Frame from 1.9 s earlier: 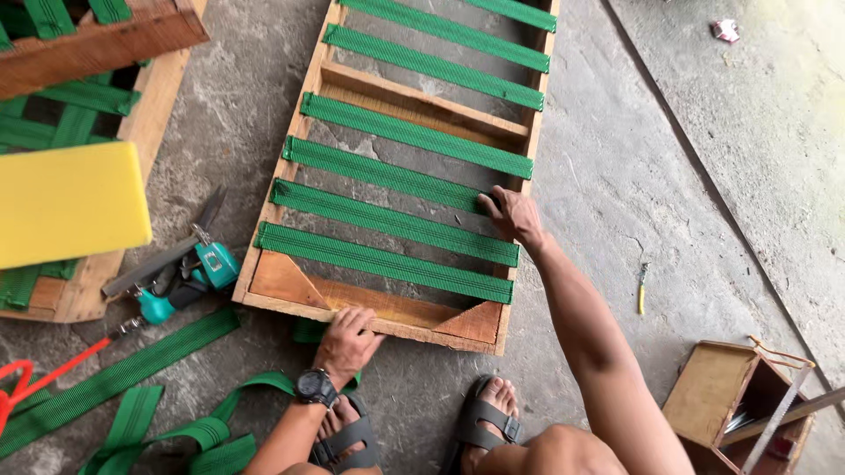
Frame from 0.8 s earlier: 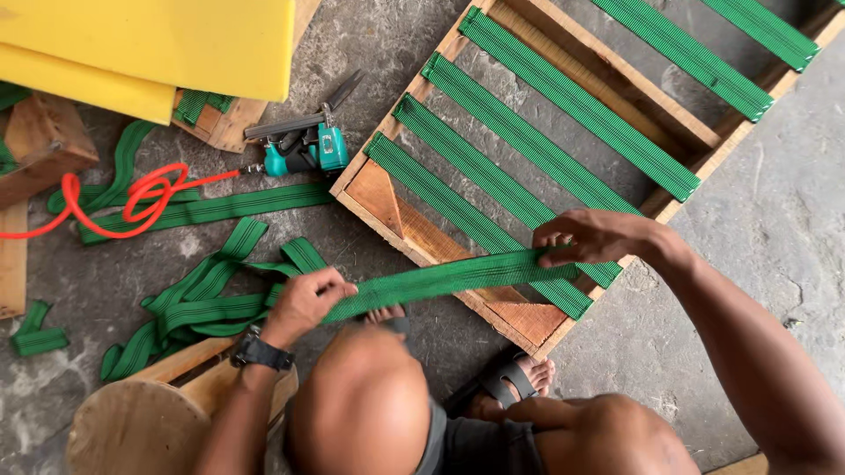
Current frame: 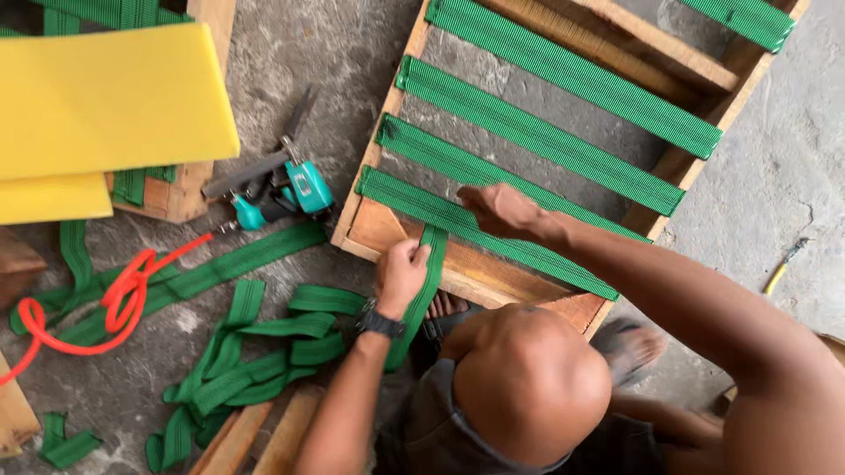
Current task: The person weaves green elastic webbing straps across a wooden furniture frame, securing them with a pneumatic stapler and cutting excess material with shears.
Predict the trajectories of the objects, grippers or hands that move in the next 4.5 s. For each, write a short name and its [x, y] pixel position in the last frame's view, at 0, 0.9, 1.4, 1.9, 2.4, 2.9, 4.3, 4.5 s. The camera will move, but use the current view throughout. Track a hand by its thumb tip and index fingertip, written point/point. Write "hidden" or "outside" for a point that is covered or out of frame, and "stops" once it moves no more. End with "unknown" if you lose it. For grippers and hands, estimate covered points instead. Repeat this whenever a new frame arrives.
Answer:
long green webbing strap: [422, 280] [444, 169] [421, 196] [466, 114] [448, 136] [469, 93] [450, 80] [470, 64]
left hand: [429, 247]/[422, 250] [451, 138]/[442, 141] [441, 145]/[429, 141] [520, 5]/[506, 20] [507, 38]/[493, 39] [416, 195]/[398, 169] [356, 260]/[330, 253] [382, 250]/[367, 256]
right hand: [469, 201]/[461, 197] [488, 103]/[484, 83] [492, 106]/[483, 99] outside [531, 14]/[533, 29] outside outside outside

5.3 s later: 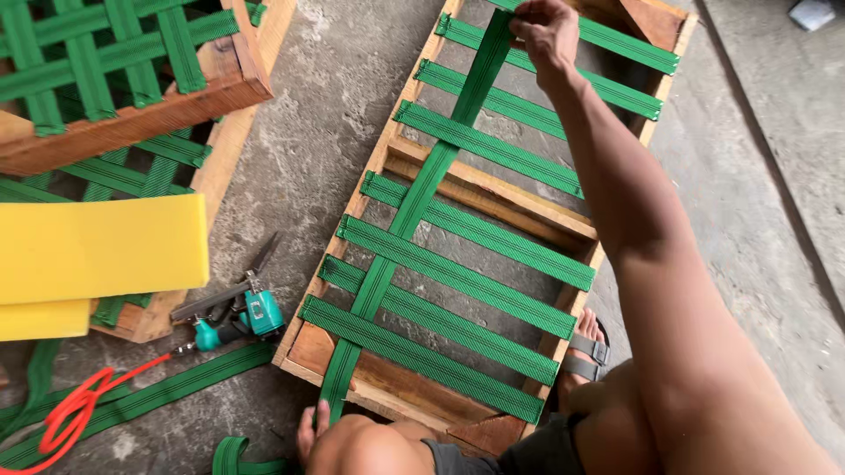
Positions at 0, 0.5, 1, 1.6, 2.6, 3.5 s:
long green webbing strap: [416, 205] [431, 212] [430, 211] [460, 195] [500, 125] [443, 152]
left hand: [347, 399]/[343, 407] [331, 417]/[331, 424] [328, 402]/[295, 394] [470, 93]/[458, 103] [530, 54]/[535, 31] [421, 78]/[385, 83]
right hand: [516, 21]/[518, 10] [533, 2]/[535, 3] [545, 17]/[553, 6] [512, 75]/[514, 69] [539, 44]/[541, 35] outside

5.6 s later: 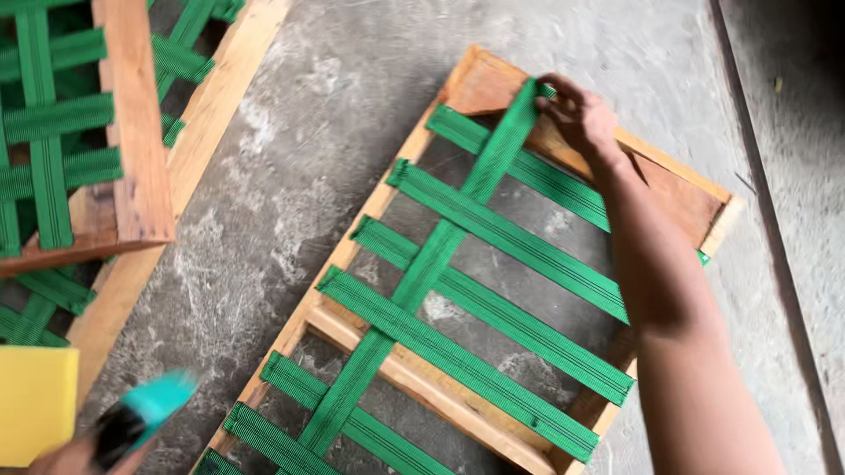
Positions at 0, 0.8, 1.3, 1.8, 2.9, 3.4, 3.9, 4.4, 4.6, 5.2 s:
wooden frame with green cross straps: [429, 385] [429, 385] [429, 385] [429, 385] [429, 385] [397, 360] [403, 327] [308, 389] stops
long green webbing strap: [396, 323] [396, 271] [395, 269] [384, 274] [380, 323] [380, 323] [380, 323] [395, 325] [369, 343] [323, 419]
teal pneumatic stapler: hidden [527, 77] [528, 82] [541, 86] outside outside stops
coiled orange air hose: hidden [371, 155] [349, 174] [370, 149] hidden hidden outside stops
right hand: [538, 102]/[544, 81] [552, 105]/[556, 86] [550, 104]/[578, 76] [535, 116]/[573, 80] [514, 384]/[486, 351] outside outside/[494, 433] outside/[343, 457] outside/[355, 457] [309, 405]/[315, 378]

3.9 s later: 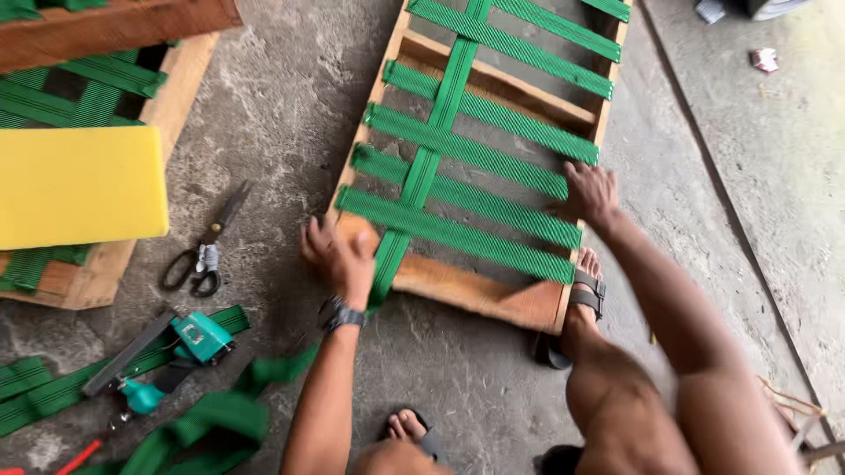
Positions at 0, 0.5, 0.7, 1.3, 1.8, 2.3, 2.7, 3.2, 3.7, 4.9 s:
wooden frame with green cross straps: [495, 86] [483, 103] stops
long green webbing strap: [422, 178] [433, 159] [422, 175] [405, 255] [409, 202] [409, 228] [411, 244] [417, 259] [436, 253] [427, 266]
left hand: [359, 233]/[328, 219] [419, 204]/[396, 200] [403, 238]/[397, 252] [399, 268]/[389, 289] [392, 265]/[386, 277] [387, 339]/[386, 361] [380, 379]/[379, 384] [377, 299]/[366, 291] [420, 281]/[417, 284] [409, 320]/[410, 331]
right hand: [546, 214]/[561, 164] [503, 221]/[495, 185] [511, 220]/[502, 184] [417, 205]/[407, 190] [379, 250]/[364, 224] [378, 291]/[365, 279] [361, 322]/[392, 303] [379, 325]/[405, 319] [404, 336]/[416, 329] [421, 379]/[423, 370]

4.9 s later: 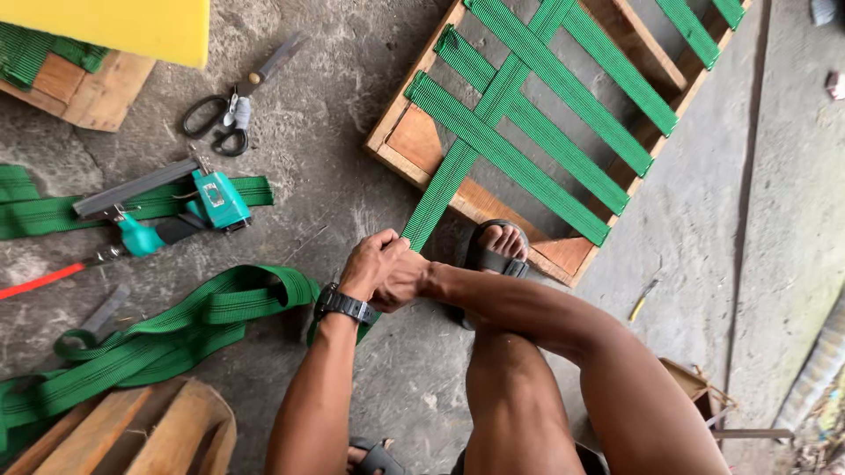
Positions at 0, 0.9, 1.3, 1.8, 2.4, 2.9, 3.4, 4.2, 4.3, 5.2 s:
long green webbing strap: [438, 195] [443, 205] [452, 181] [438, 207] [453, 163] [451, 169] [464, 174] [454, 183] [446, 176] [405, 186]
teal pneumatic stapler: [169, 211] [169, 211] [169, 211] [169, 211] [169, 211] [169, 211] [169, 211] [169, 211] [169, 211] [282, 219]
coiled orange air hose: [37, 281] [37, 281] [37, 281] [37, 281] [37, 281] [37, 281] [37, 281] [37, 281] [37, 281] outside
left hand: [405, 242]/[398, 251] [409, 245]/[398, 247] [442, 212]/[439, 226] [432, 219]/[424, 234] [427, 235]/[422, 239] [423, 243]/[420, 246] [405, 249]/[402, 256] [389, 245]/[380, 247] [376, 239]/[364, 240] [255, 252]/[240, 212]
right hand: [376, 297]/[382, 289] [370, 302]/[371, 290] [377, 314]/[367, 301] [438, 194]/[435, 191] [378, 220]/[409, 224] [386, 224]/[415, 228] [384, 229]/[412, 229] [374, 230]/[395, 234] [372, 227]/[392, 232] [339, 203]/[349, 221]

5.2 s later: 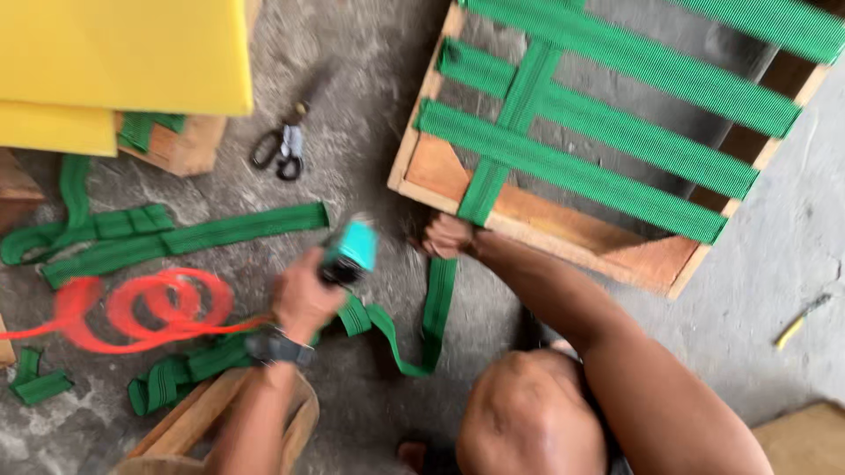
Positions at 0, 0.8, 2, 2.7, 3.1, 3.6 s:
long green webbing strap: [483, 191] [467, 196] [457, 196] [458, 189] [454, 196] [489, 163]
teal pneumatic stapler: [343, 257] [456, 243] [466, 245] [460, 216] [371, 224] [463, 217]
coiled orange air hose: [145, 306] [278, 335] [283, 302] [288, 284] [206, 343] [280, 283]
left hand: [341, 280]/[326, 251] [463, 258]/[443, 246] [469, 265]/[449, 248] [471, 231]/[447, 227] [401, 232]/[365, 242] [481, 237]/[448, 232]
right hand: [423, 219]/[434, 234] [411, 225]/[421, 237] [402, 224]/[410, 233] [402, 221]/[417, 233] [394, 260]/[426, 265] [428, 81]/[462, 118]

